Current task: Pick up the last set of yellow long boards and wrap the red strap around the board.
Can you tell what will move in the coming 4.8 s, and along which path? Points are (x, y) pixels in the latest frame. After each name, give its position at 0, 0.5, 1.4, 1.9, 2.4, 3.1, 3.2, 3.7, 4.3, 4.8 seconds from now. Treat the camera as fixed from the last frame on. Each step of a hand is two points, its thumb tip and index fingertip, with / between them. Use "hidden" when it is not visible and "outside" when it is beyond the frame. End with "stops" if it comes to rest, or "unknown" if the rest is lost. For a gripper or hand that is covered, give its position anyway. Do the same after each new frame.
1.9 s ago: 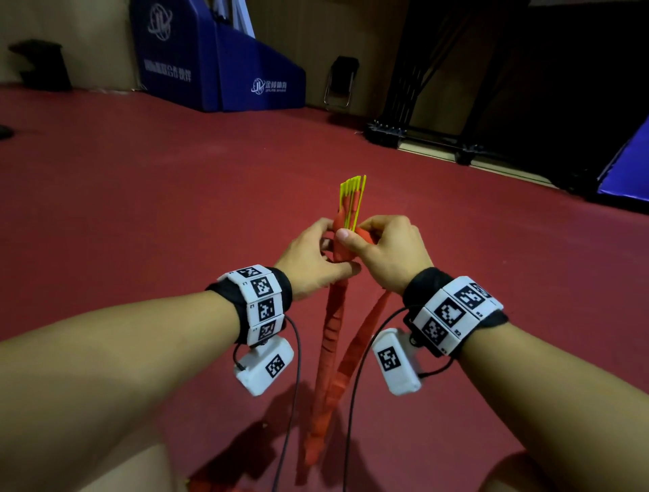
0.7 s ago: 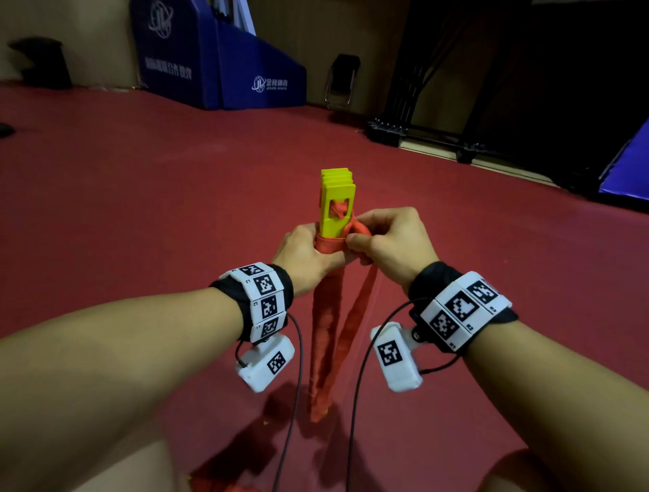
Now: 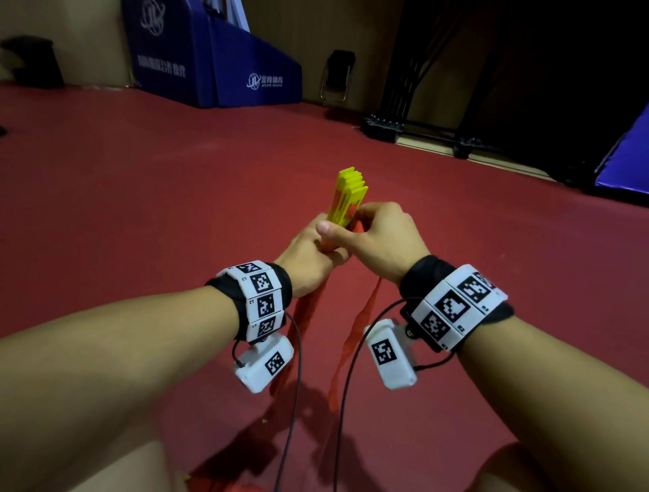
yellow board bundle wrapped in red strap: (312, 286) (330, 303) (323, 293) (342, 285) (313, 277) (318, 301) (317, 301) (323, 295) (316, 290) (315, 299)
left hand: (352, 252)/(350, 235) (342, 253)/(352, 237) (348, 240)/(331, 234) (346, 248)/(336, 243) (321, 227)/(328, 213) (325, 233)/(327, 224) (325, 232)/(326, 222) (337, 247)/(328, 236) (336, 243)/(317, 203) (345, 247)/(331, 227)
right hand: (320, 222)/(351, 242) (345, 220)/(359, 240) (336, 222)/(354, 227) (336, 227)/(348, 222) (329, 234)/(332, 224) (344, 227)/(355, 245) (345, 227)/(352, 243) (348, 231)/(348, 238) (334, 245)/(328, 240) (324, 254)/(336, 250)

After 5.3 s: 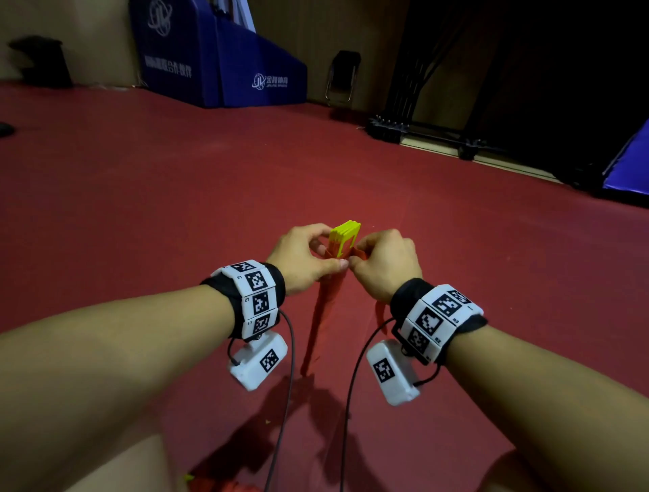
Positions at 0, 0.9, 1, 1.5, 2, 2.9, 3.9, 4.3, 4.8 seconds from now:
yellow board bundle wrapped in red strap: (327, 296) (324, 292) (325, 286) (317, 299) (328, 302) (317, 284) (332, 292) (326, 290) (322, 302)
left hand: (353, 263)/(345, 244) (339, 231)/(334, 221) (338, 234)/(334, 215) (336, 234)/(330, 223) (354, 254)/(328, 225) (340, 245)/(340, 228) (340, 246)/(340, 220) (352, 248)/(340, 224) (358, 251)/(333, 222)
right hand: (351, 257)/(358, 263) (336, 244)/(341, 236) (341, 238)/(344, 231) (338, 238)/(356, 245) (317, 263)/(336, 235) (335, 250)/(343, 234) (340, 242)/(346, 235) (348, 238)/(343, 233) (346, 228)/(347, 233)

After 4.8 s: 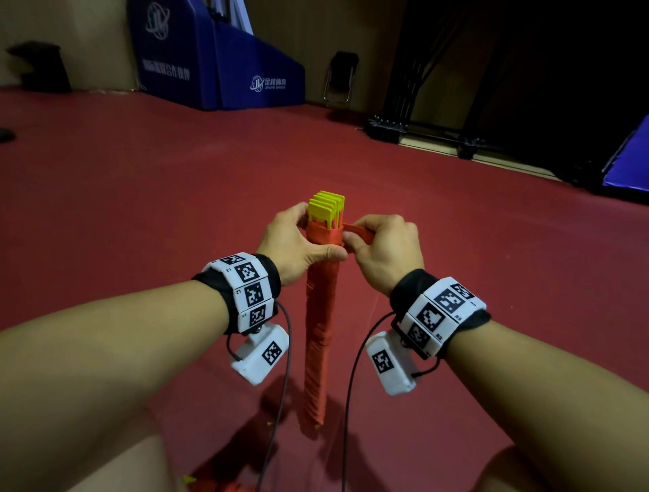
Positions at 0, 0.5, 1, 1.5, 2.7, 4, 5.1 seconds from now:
yellow board bundle wrapped in red strap: (320, 302) (323, 297) (333, 297) (340, 286) (330, 289) (318, 278) (324, 288)
left hand: (355, 251)/(331, 223) (345, 238)/(323, 225) (346, 230)/(326, 223) (340, 243)/(336, 228) (334, 301)/(329, 270) (323, 292)/(326, 261) (292, 305)/(298, 272)
right hand: (344, 229)/(344, 233) (347, 221)/(349, 238) (349, 227)/(341, 244) (358, 214)/(359, 228) (392, 195)/(391, 222) (344, 253)/(358, 224) (343, 301)/(349, 273)

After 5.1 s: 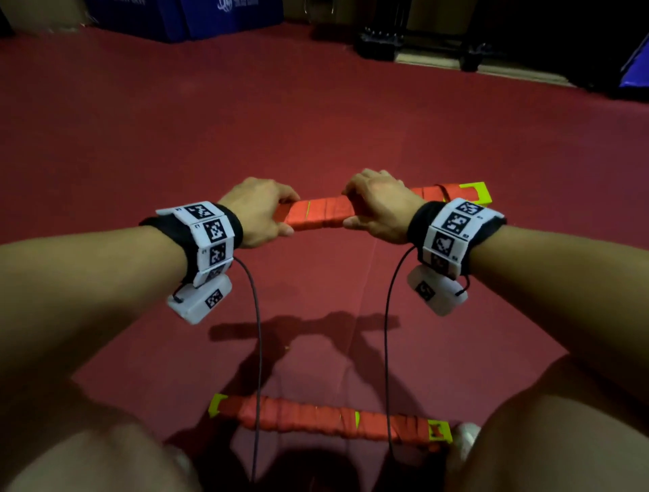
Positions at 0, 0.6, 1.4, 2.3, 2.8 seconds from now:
yellow board bundle wrapped in red strap: (324, 212) (316, 262) (326, 348) (329, 364) (327, 365)
left hand: (293, 231)/(296, 199) (306, 272)/(310, 247) (317, 356)/(323, 335) (316, 380)/(317, 363) (323, 414)/(318, 409)
right hand: (345, 222)/(349, 194) (321, 277)/(326, 256) (328, 357)/(332, 336) (320, 381)/(326, 366) (321, 425)/(323, 415)

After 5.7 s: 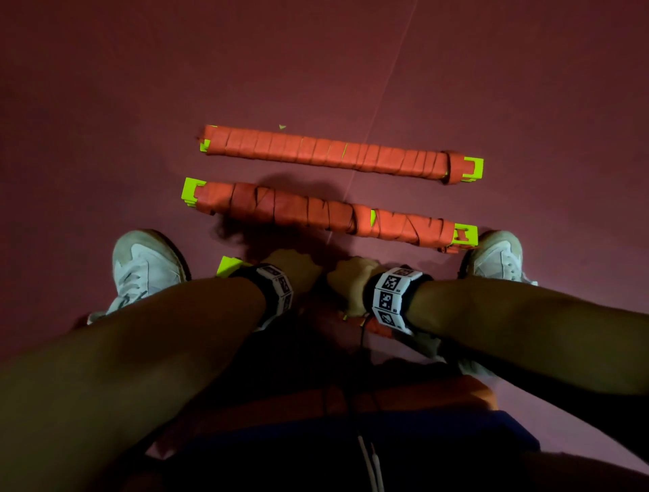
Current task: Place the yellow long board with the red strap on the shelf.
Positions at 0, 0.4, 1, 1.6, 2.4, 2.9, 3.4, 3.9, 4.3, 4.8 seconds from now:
yellow board bundle wrapped in red strap: (340, 154) (340, 154) (340, 154) (340, 154) (340, 154) (350, 158) (354, 171) (344, 163) (360, 151) (361, 156)
yellow board bundle wrapped in red strap: (328, 214) (328, 214) (328, 214) (328, 214) (328, 214) (328, 214) (329, 215) (319, 190) (327, 154) (329, 164)
yellow board bundle wrapped in red strap: (330, 302) (326, 276) (298, 249) (322, 154) (352, 141) (354, 145) (356, 162) (347, 156) (364, 150) (367, 156)
left hand: (321, 291)/(321, 274) (305, 275)/(318, 250) (262, 246)/(286, 219) (275, 186)/(272, 141) (302, 167)/(300, 128) (308, 160)/(301, 123) (302, 226)/(329, 191) (308, 171)/(324, 169) (323, 123)/(333, 125) (352, 171)/(319, 168)
right hand: (338, 299)/(340, 287) (333, 305)/(332, 264) (302, 264)/(297, 222) (340, 186)/(350, 147) (354, 167)/(356, 146) (350, 177)/(358, 148) (350, 183)/(358, 161) (337, 176)/(350, 157) (343, 147)/(366, 155) (352, 189)/(380, 178)

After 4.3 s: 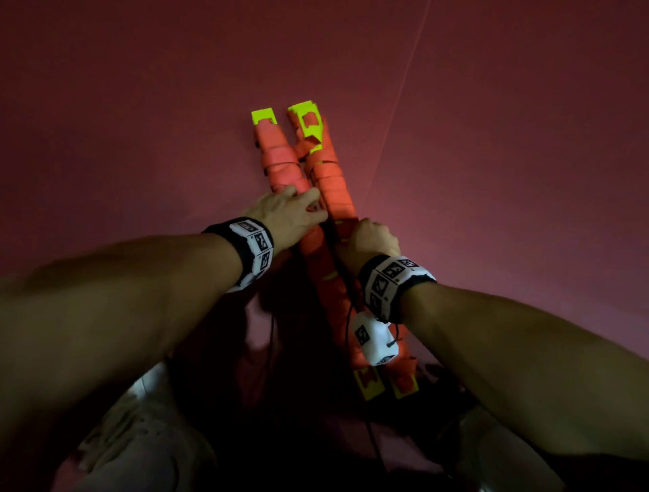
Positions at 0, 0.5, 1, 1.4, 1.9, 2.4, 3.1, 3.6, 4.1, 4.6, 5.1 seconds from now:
yellow board bundle wrapped in red strap: (350, 238) (352, 246) (351, 249) (350, 230) (341, 208) outside hidden hidden hidden hidden hidden
yellow board bundle wrapped in red strap: (314, 246) (318, 254) (320, 256) (296, 231) (294, 212) outside hidden hidden hidden hidden hidden
yellow board bundle wrapped in red strap: (353, 241) (355, 247) (355, 250) (356, 230) (341, 209) outside hidden hidden hidden hidden hidden
left hand: (309, 216)/(322, 213) (342, 263)/(309, 254) (348, 275)/(304, 261) (321, 262)/(273, 228) (314, 231)/(293, 172) outside unknown
right hand: (333, 235)/(358, 237) (343, 279)/(374, 261) (350, 285)/(370, 275) (345, 266)/(376, 248) (330, 242)/(338, 187) (364, 20)/outside unknown

